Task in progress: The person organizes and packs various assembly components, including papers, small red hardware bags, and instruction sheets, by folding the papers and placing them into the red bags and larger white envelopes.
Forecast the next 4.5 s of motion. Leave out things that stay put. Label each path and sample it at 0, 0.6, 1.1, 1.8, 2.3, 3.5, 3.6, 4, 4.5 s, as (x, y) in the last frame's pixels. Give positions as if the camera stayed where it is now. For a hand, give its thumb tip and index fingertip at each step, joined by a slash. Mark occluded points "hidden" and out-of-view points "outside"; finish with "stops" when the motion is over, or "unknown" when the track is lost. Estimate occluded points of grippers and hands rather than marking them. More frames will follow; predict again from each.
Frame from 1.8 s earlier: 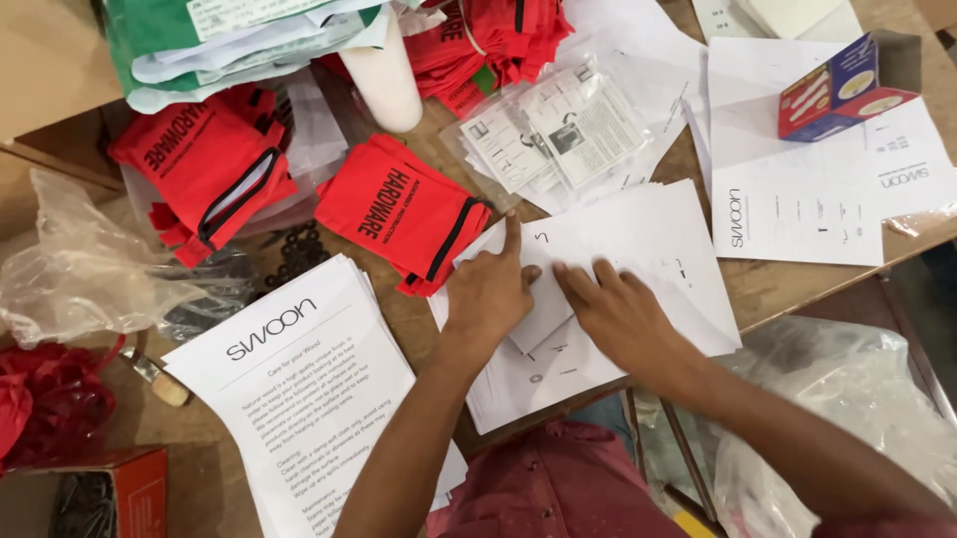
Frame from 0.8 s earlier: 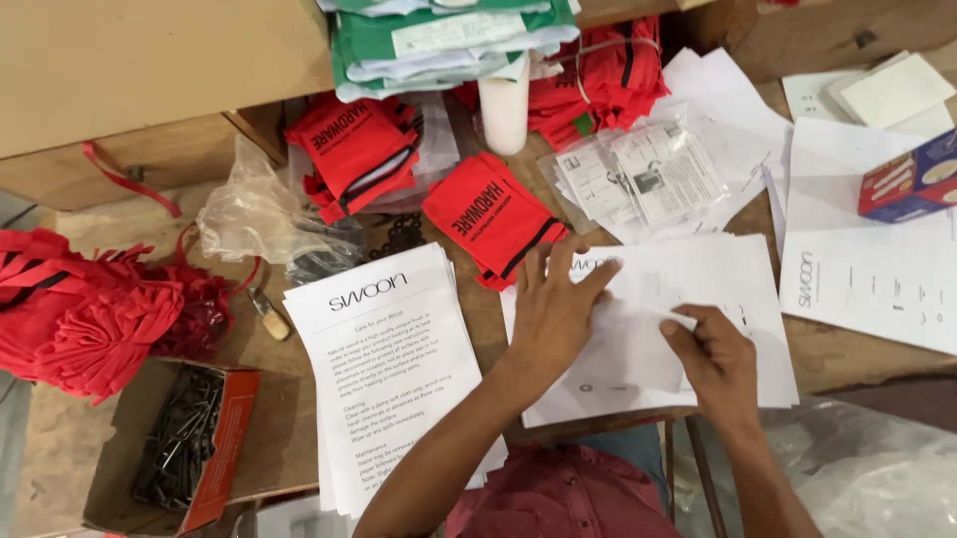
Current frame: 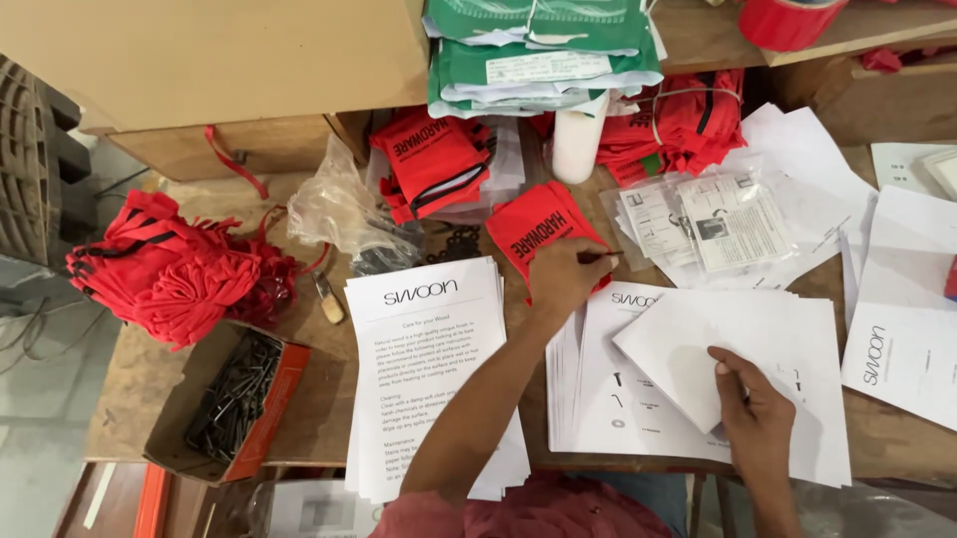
folded white paper packet: (685, 356) (685, 358) (683, 360) (636, 334) (645, 381) (651, 406) (651, 405) (638, 408) (636, 423)
red HARDWARE zip pouch: (541, 229) (544, 228) (549, 229) (552, 307) (578, 309) (578, 301) (577, 298) (557, 308) (606, 297)
left hand: (613, 257)/(604, 251) (614, 260)/(608, 263) (609, 262)/(620, 259) (614, 321)/(605, 291) (607, 371)/(596, 338) (611, 353)/(606, 352) (611, 355)/(605, 359) (611, 345)/(612, 342) (643, 368)/(651, 355)
right hand: (720, 371)/(715, 354) (721, 368)/(719, 352) (722, 369)/(719, 352) (645, 329)/(638, 322) (657, 345)/(661, 344) (667, 426)/(674, 406) (666, 425)/(673, 405) (652, 426)/(659, 405) (646, 423)/(651, 398)

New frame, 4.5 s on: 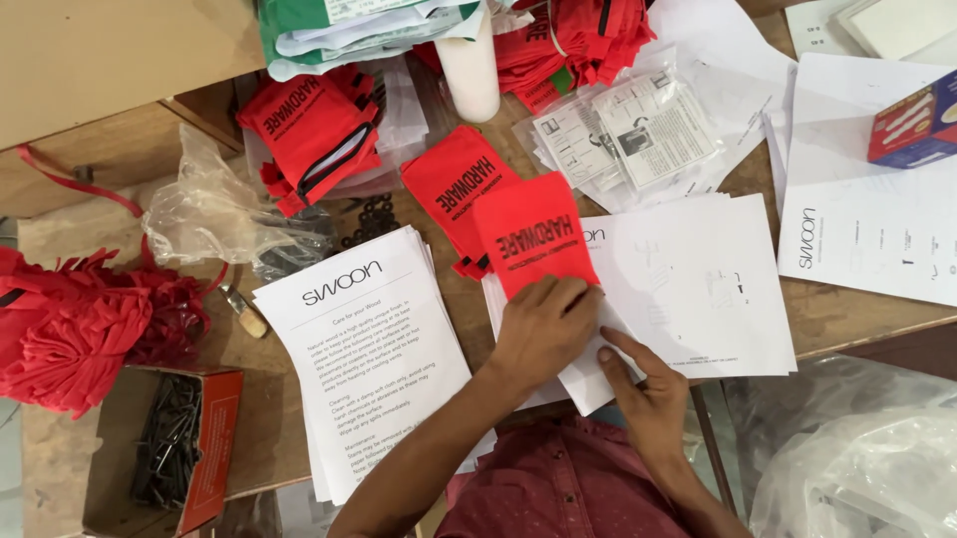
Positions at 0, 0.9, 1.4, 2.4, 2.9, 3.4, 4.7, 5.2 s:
folded white paper packet: (594, 359) (602, 325) (617, 327) hidden hidden hidden hidden hidden
red HARDWARE zip pouch: (535, 242) (538, 238) (566, 253) (610, 260) (457, 194) (331, 130) stops
Swoon assembly diagram sheet: (673, 291) (673, 291) (673, 291) (673, 291) (673, 291) (673, 291) (619, 292) (624, 299)
left hand: (586, 307)/(591, 292) (573, 289)/(545, 260) (598, 309)/(565, 278) (583, 322)/(575, 289) (500, 362)/(476, 329) (501, 427)/(488, 371) (487, 408)/(485, 377) (490, 412)/(487, 382)
right hand: (602, 356)/(604, 330) (627, 328)/(667, 282) (631, 329)/(635, 328) (631, 333)/(642, 313) (475, 236)/(464, 209) (528, 235)/(529, 221) (751, 384)/(752, 320) (728, 320)/(784, 296)

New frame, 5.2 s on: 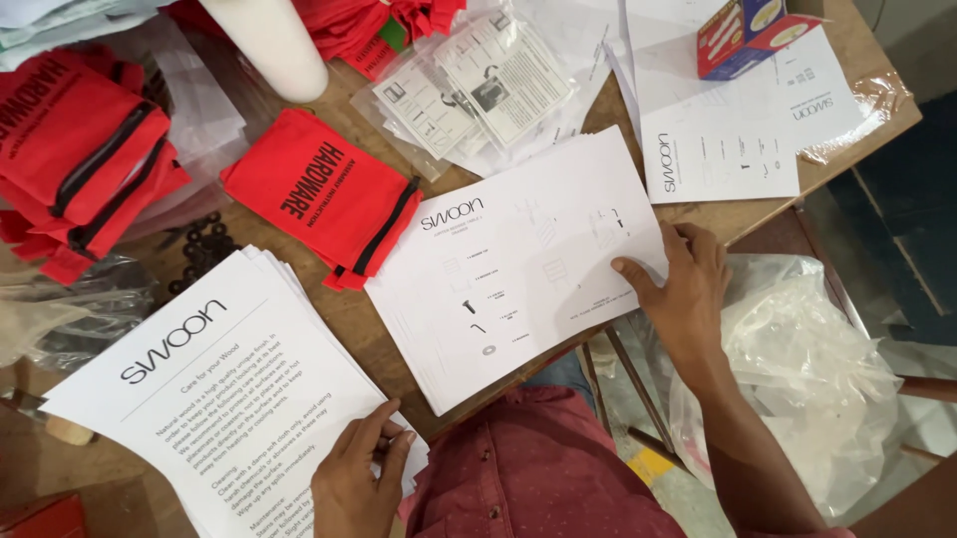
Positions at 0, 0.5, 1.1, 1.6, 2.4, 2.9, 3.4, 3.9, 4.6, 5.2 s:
Swoon assembly diagram sheet: (516, 269) (518, 270) (518, 271) (534, 261) (462, 287) (416, 303) (429, 315) (446, 334) (510, 277) (503, 228)
Swoon wood care sheet: (224, 411) (224, 411) (224, 411) (233, 431) (359, 332) (420, 400) (428, 339) (410, 336) (501, 304) (501, 242)
left hand: (407, 434)/(395, 402) (413, 436)/(399, 401) (412, 441)/(398, 402) (404, 439)/(392, 407) (490, 282)/(498, 259) (218, 336)/(176, 317) (275, 329)/(266, 326) (315, 316)/(283, 307) (309, 391)/(193, 386) (340, 312)/(309, 290)
right hand: (615, 264)/(657, 227) (636, 265)/(637, 251) (641, 256)/(653, 233) (667, 254)/(667, 247) unknown

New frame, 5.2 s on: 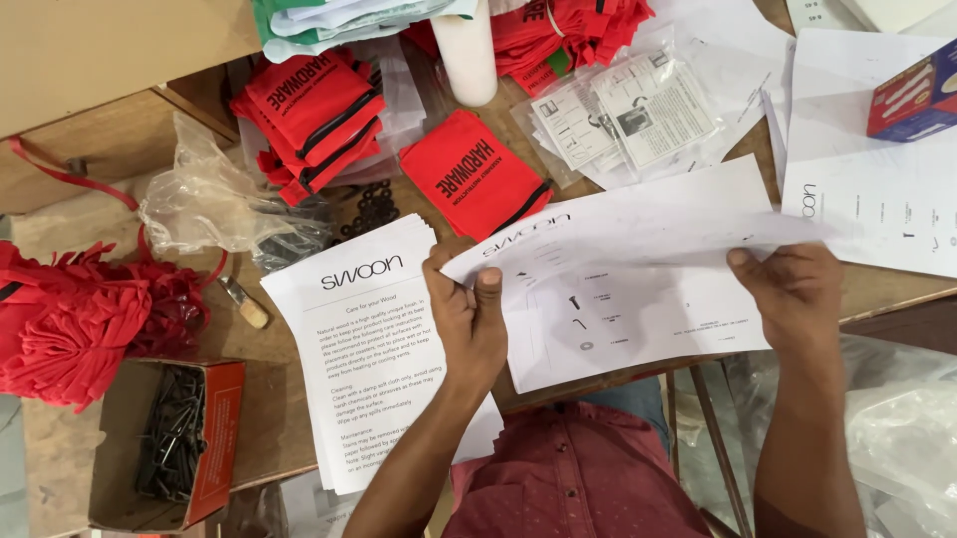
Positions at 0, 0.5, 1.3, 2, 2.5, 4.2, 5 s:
Swoon assembly diagram sheet: (636, 247) (638, 220) (632, 241) (643, 250) (579, 291) (535, 266) (562, 277)
Swoon wood care sheet: (636, 247) (638, 220) (632, 241) (643, 250) (579, 291) (535, 266) (562, 277)
left hand: (489, 268)/(468, 247) (486, 260)/(484, 248) (502, 261)/(489, 245) (492, 262)/(493, 247) (491, 265)/(494, 251) (458, 243)/(461, 233) (480, 257)/(478, 245)
right hand: (750, 244)/(753, 222) (728, 255)/(755, 212) (725, 267)/(740, 248) (755, 236)/(766, 211) (660, 338)/(604, 309) (616, 355)/(580, 324) (605, 361)/(566, 321)

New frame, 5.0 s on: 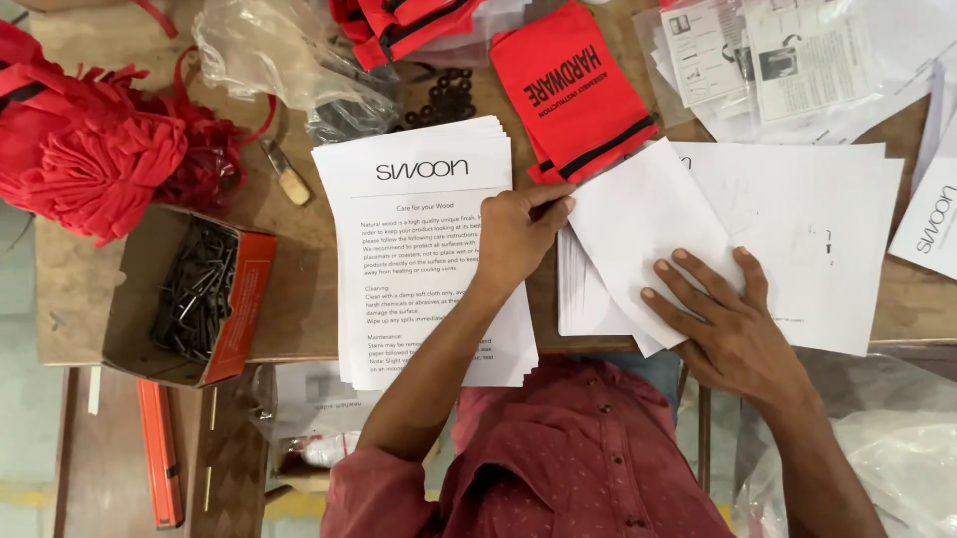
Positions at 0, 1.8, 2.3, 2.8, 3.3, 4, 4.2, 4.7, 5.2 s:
Swoon assembly diagram sheet: (658, 247) hidden hidden hidden (670, 200) (667, 199) (669, 201) (667, 202) (681, 201)
Swoon wood care sheet: (658, 247) hidden hidden hidden (670, 200) (667, 199) (669, 201) (667, 202) (681, 201)
left hand: (569, 201)/(569, 186) (598, 190)/(602, 174) (629, 159)/(635, 134) (704, 202)/(687, 164) (644, 320)/(641, 274) (617, 298)/(633, 284) (623, 298)/(632, 284) (664, 302)/(645, 275) (678, 270)/(742, 227)

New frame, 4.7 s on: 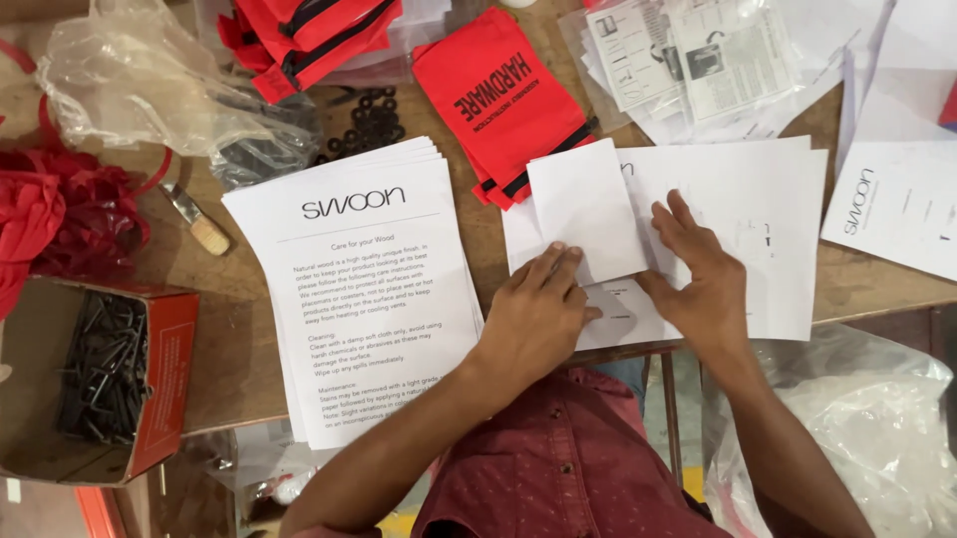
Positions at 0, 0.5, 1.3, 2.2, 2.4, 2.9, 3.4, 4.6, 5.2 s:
Swoon assembly diagram sheet: (586, 212) (599, 209) (601, 224) (706, 224) (708, 226) (671, 227) (664, 242) (667, 257) (658, 143)
Swoon wood care sheet: (586, 212) (599, 209) (601, 224) (706, 224) (708, 226) (671, 227) (664, 242) (667, 257) (658, 143)
red HARDWARE zip pouch: (501, 102) (501, 102) (501, 102) (499, 74) (483, 72) (556, 166) (544, 176) (578, 175) (554, 183)
left hand: (591, 312)/(571, 287) (603, 277)/(657, 232) (612, 191)/(613, 128) (605, 142)/(595, 108) (582, 103)/(572, 107) (629, 265)/(646, 246) (623, 261)/(641, 229) (585, 257)/(581, 248) (572, 272)/(580, 246)
right hand: (651, 272)/(647, 210) (687, 309)/(663, 272) (661, 300)/(664, 261) (717, 243)/(715, 238) (716, 248)/(785, 220) (647, 254)/(639, 230) (636, 265)/(627, 254) (677, 243)/(681, 234) (651, 213)/(655, 167)

